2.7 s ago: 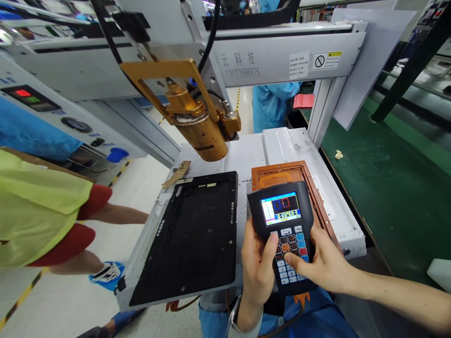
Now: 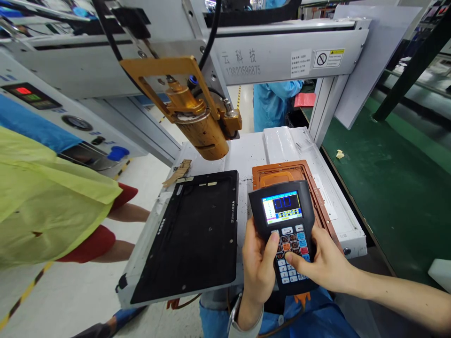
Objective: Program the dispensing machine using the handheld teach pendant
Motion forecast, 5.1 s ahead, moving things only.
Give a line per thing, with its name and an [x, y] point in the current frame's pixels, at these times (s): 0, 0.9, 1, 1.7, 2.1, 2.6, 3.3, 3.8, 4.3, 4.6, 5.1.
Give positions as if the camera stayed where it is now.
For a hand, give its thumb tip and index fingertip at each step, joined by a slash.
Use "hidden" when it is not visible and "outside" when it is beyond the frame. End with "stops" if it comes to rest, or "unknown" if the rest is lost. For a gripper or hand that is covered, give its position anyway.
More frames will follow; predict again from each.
black handheld teach pendant: [286, 234] [286, 234] [286, 234] [285, 234] [287, 235] [288, 235] [283, 234] [285, 235] [288, 237] [285, 262] hidden
left hand: [273, 230]/[266, 210] [273, 228]/[267, 209] [273, 229]/[267, 209] [272, 229]/[268, 211] [275, 231]/[269, 212] [275, 231]/[269, 212] [272, 226]/[267, 211] [272, 229]/[268, 212] [275, 231]/[269, 212] [262, 252]/[253, 220] unknown
right hand: [284, 254]/[283, 238] [285, 253]/[284, 238] [285, 253]/[284, 238] [288, 244]/[284, 240] [296, 226]/[284, 241] [296, 226]/[287, 243] [299, 240]/[294, 248] [295, 235]/[290, 247] [296, 229]/[301, 251] [294, 249]/[291, 266] unknown

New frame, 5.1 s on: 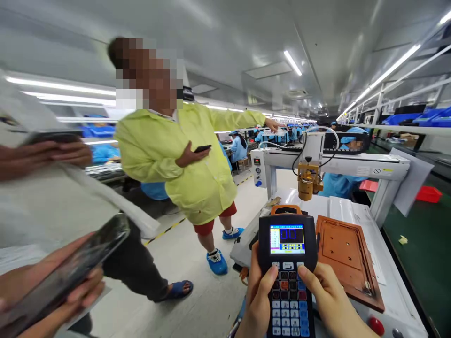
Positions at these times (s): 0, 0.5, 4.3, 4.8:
black handheld teach pendant: [288, 276] [257, 289] [268, 266] [273, 267]
left hand: [268, 259]/[265, 237] [233, 278]/[228, 248] unknown
right hand: [300, 265]/[289, 277] [270, 277]/[266, 277] [274, 249]/[269, 265] [278, 252]/[274, 267]

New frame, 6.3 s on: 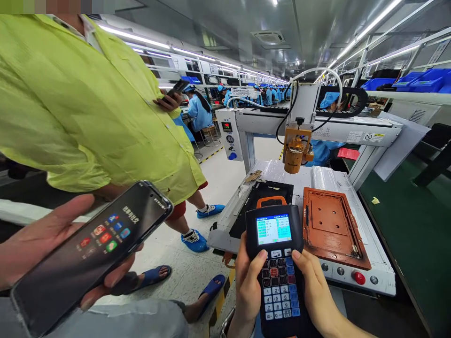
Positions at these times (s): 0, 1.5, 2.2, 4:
black handheld teach pendant: [277, 263] [346, 285] [343, 286] [370, 291]
right hand: [293, 251]/[283, 256] [358, 298]/[342, 282] [358, 301]/[342, 284] [385, 328]/[363, 294]

